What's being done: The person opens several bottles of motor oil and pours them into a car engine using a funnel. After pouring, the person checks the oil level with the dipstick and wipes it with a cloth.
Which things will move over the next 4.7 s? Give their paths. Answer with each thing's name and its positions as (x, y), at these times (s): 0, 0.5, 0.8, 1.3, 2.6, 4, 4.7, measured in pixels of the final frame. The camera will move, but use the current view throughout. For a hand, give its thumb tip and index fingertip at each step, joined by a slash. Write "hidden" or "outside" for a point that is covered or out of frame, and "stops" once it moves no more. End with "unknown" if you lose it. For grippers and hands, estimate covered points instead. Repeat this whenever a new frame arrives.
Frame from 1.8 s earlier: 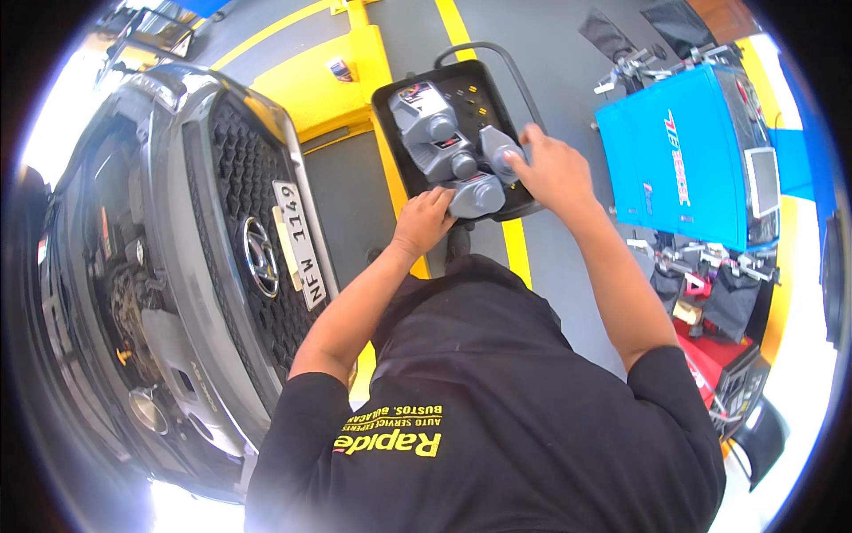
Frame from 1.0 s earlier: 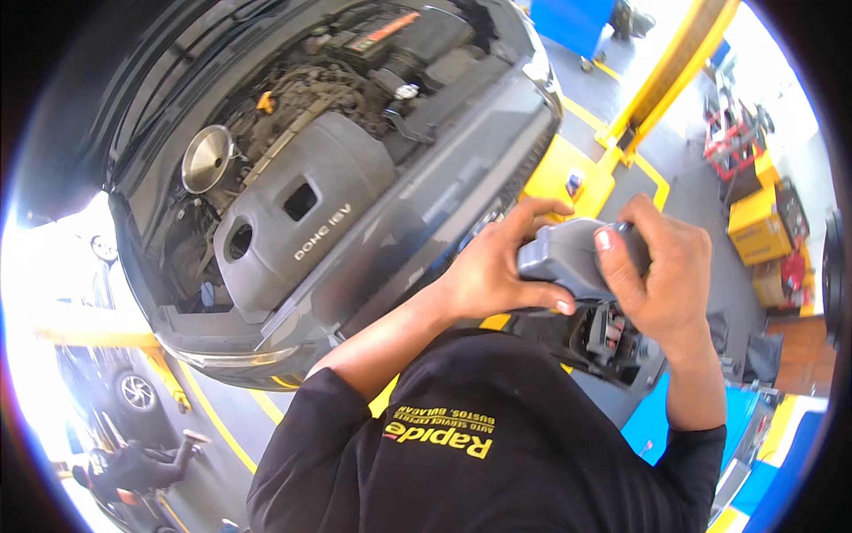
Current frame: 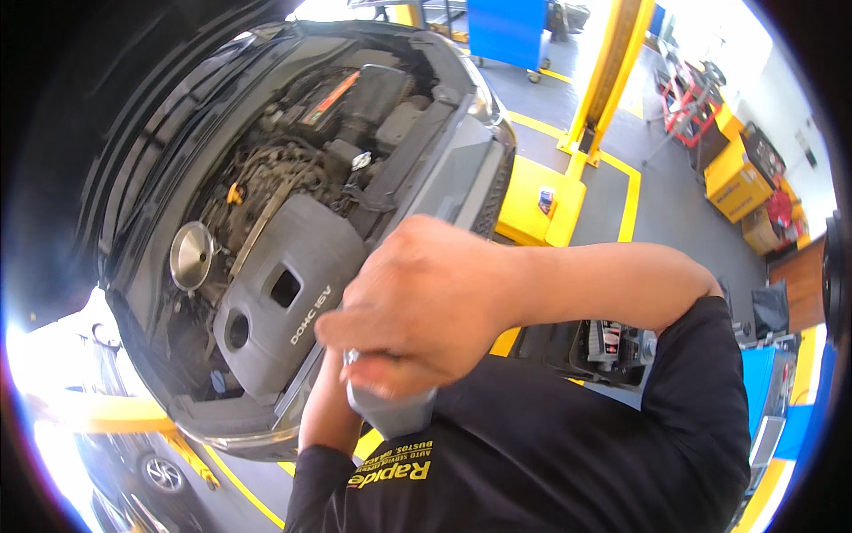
grey 1L motor oil bottle: (393, 404) (471, 362) (506, 341) (510, 374) (568, 339) (430, 363) (374, 345)
grey bottle cap: (374, 364) (471, 399) (534, 288) hidden (637, 284) hidden hidden
left hand: (329, 309)/(395, 280) (411, 291)/(458, 270) (487, 334)/(453, 276) (475, 315)/(456, 266) (567, 351)/(551, 315) (447, 381)/(408, 343) (411, 362)/(351, 335)
right hand: (361, 362)/(356, 327) (466, 403)/(462, 358) (526, 297)/(539, 279) (572, 339)/(548, 302) (634, 279)/(623, 283) (454, 333)/(417, 314) (390, 342)/(393, 330)

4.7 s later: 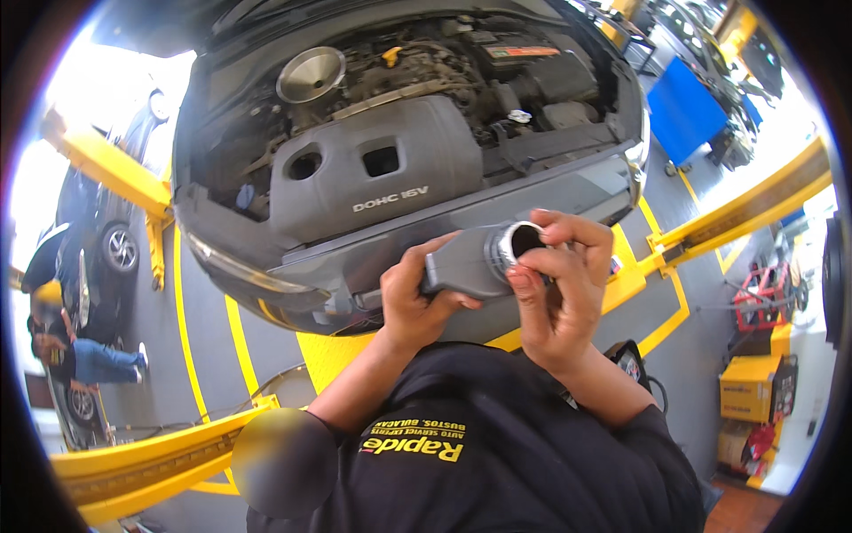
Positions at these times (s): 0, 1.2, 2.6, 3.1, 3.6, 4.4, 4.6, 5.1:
grey 1L motor oil bottle: (477, 263) (361, 64) (394, 61) (397, 59) (400, 54) (400, 49) stops
left hand: (486, 302)/(449, 239) (300, 92)/(287, 90) (298, 78)/(304, 78) stops
right hand: (506, 270)/(521, 262) (368, 54)/(369, 59) (388, 38)/(397, 54) (392, 36)/(398, 49) (394, 30)/(402, 47) (391, 23)/(400, 38) (388, 22)/(399, 37) (387, 16)/(400, 31)

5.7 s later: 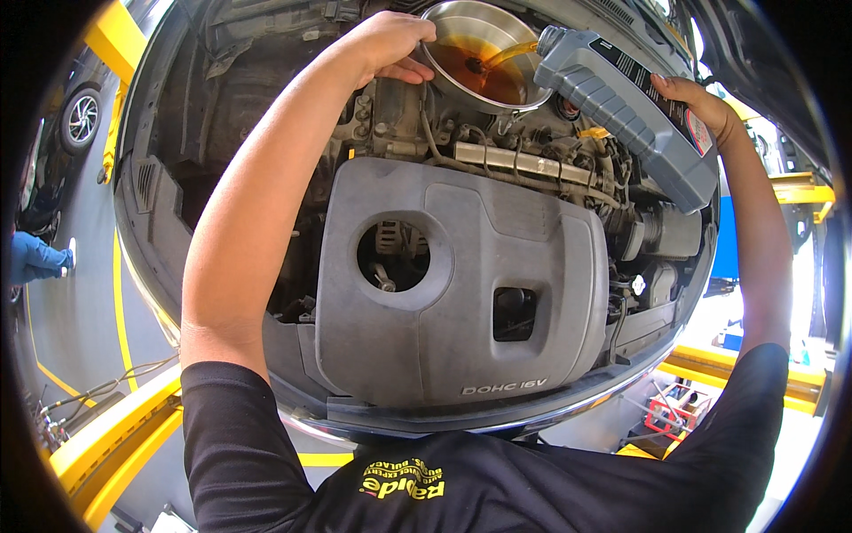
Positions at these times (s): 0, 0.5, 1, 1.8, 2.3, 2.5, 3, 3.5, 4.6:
grey 1L motor oil bottle: (630, 116) (623, 87) (604, 58) (577, 31) (574, 41) (569, 39) (560, 35) (563, 31) (560, 87)
metal funnel: (486, 56) (485, 54) (484, 54) (485, 53) (486, 58) (487, 57) (488, 55) (487, 52) (463, 56)
left hand: (435, 35)/(433, 36) (435, 32)/(435, 36) (436, 31)/(435, 37) (431, 33)/(427, 38) (429, 31)/(425, 38) (429, 30)/(425, 40) (427, 28)/(425, 41) (427, 29)/(426, 43) (420, 45)/(425, 49)
right hand: (652, 75)/(632, 91) (636, 42)/(621, 54) (596, 14)/(593, 38) outside/(561, 8) outside/(554, 6) outside/(552, 4) outside outside (550, 45)/(554, 34)

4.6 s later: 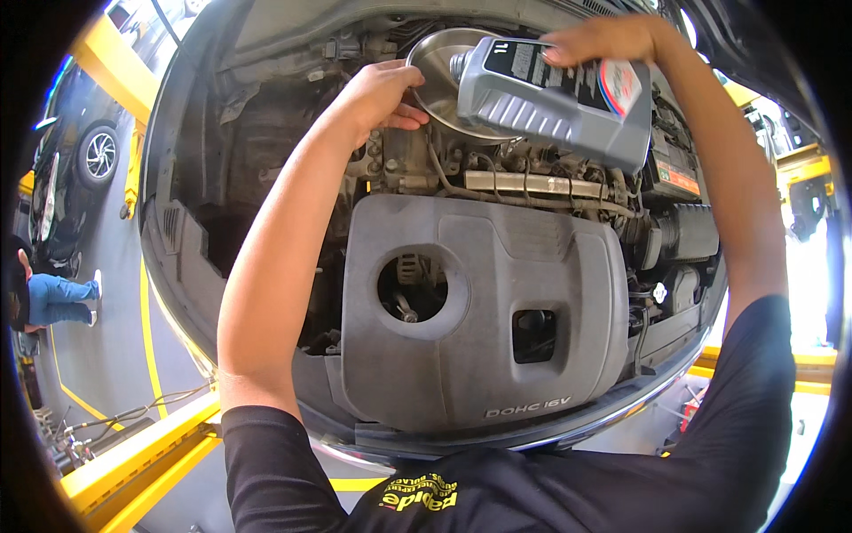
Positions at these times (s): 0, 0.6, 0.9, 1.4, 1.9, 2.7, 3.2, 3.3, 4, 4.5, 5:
grey 1L motor oil bottle: (559, 100) (600, 101) (738, 268) (654, 527) outside outside outside outside outside (587, 510) (565, 520)
grey bottle cap: hidden hidden hidden hidden hidden outside outside outside outside (594, 506) (560, 518)
metal funnel: (459, 83) (471, 92) (478, 90) stops
left hand: (418, 75)/(424, 78) (410, 89)/(401, 84) (416, 56)/(359, 37) (612, 496)/(616, 484) (526, 492)/(538, 488) outside/(603, 530) outside outside (620, 527)/(628, 522) (541, 502)/(529, 487) (551, 487)/(545, 494)
right hand: (543, 60)/(547, 46) (647, 143)/(634, 79) (771, 323)/(766, 270) (640, 532)/(652, 528) outside outside outside outside outside (568, 508)/(575, 515) (539, 526)/(550, 525)

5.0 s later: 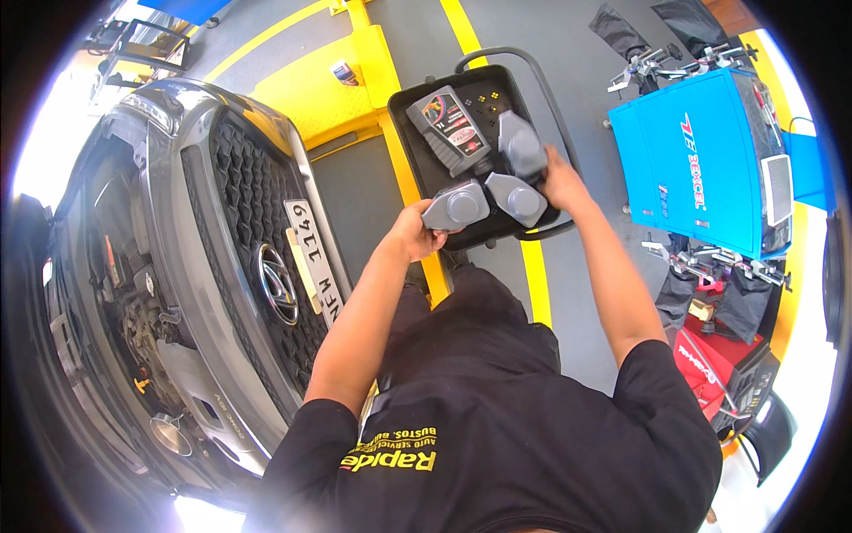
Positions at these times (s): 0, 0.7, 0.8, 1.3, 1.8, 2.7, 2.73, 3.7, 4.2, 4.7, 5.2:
grey 1L motor oil bottle: (457, 208) (427, 242) (418, 250) (362, 310) (270, 431) (221, 387) (234, 404) (283, 251) (269, 329) (227, 355) (258, 415)
grey bottle cap: (527, 143) (563, 133) stops
grey bottle cap: (463, 207) (422, 273) (412, 288) (367, 319) hidden hidden hidden hidden hidden hidden (210, 437)
left hand: (435, 201)/(454, 204) (395, 251)/(413, 257) (385, 261)/(404, 268) (325, 315)/(352, 321) (233, 438)/(217, 431) (197, 406)/(180, 392) (212, 424)/(188, 401) (225, 203)/(208, 233) (216, 305)/(195, 310) (172, 350)/(179, 369) (185, 430)/(202, 417)
right hand: (540, 182)/(547, 154) (530, 205)/(525, 183) (530, 203)/(522, 181) (387, 305)/(324, 263) (295, 425)/(242, 382) (280, 406)/(231, 349) (297, 413)/(240, 361) (309, 299)/(306, 212) (307, 353)/(275, 267) (275, 373)/(230, 299) (299, 429)/(238, 376)

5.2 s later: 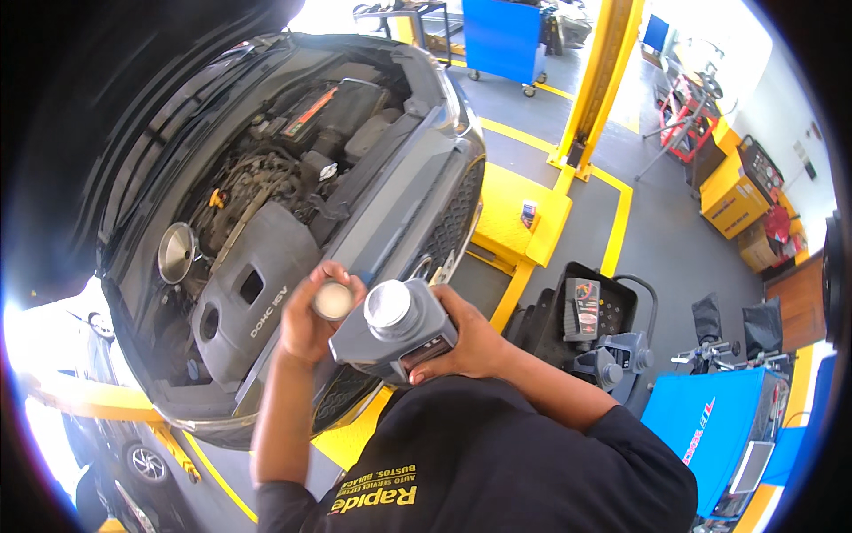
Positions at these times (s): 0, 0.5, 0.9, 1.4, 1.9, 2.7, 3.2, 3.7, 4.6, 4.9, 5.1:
grey 1L motor oil bottle: (397, 336) (326, 349) (262, 357) (209, 339) (179, 338) (189, 269) (206, 221) (212, 216) (206, 201) stops
grey bottle cap: (333, 301) hidden hidden hidden hidden (167, 300) (187, 285) (183, 282) (185, 282) stops
left hand: (322, 270)/(352, 285) (348, 376)/(318, 325) (303, 370)/(254, 332) (241, 348)/(208, 324) (210, 343)/(179, 321) (154, 296)/(169, 282) (176, 272)/(186, 271) stops
right hand: (413, 376)/(417, 300) (347, 368)/(329, 299) (237, 317)/(237, 336) (184, 309)/(188, 324) (156, 310)/(157, 323) (178, 265)/(193, 250) (182, 212)/(205, 215) (186, 209)/(211, 212) (183, 209)/(205, 208) stops

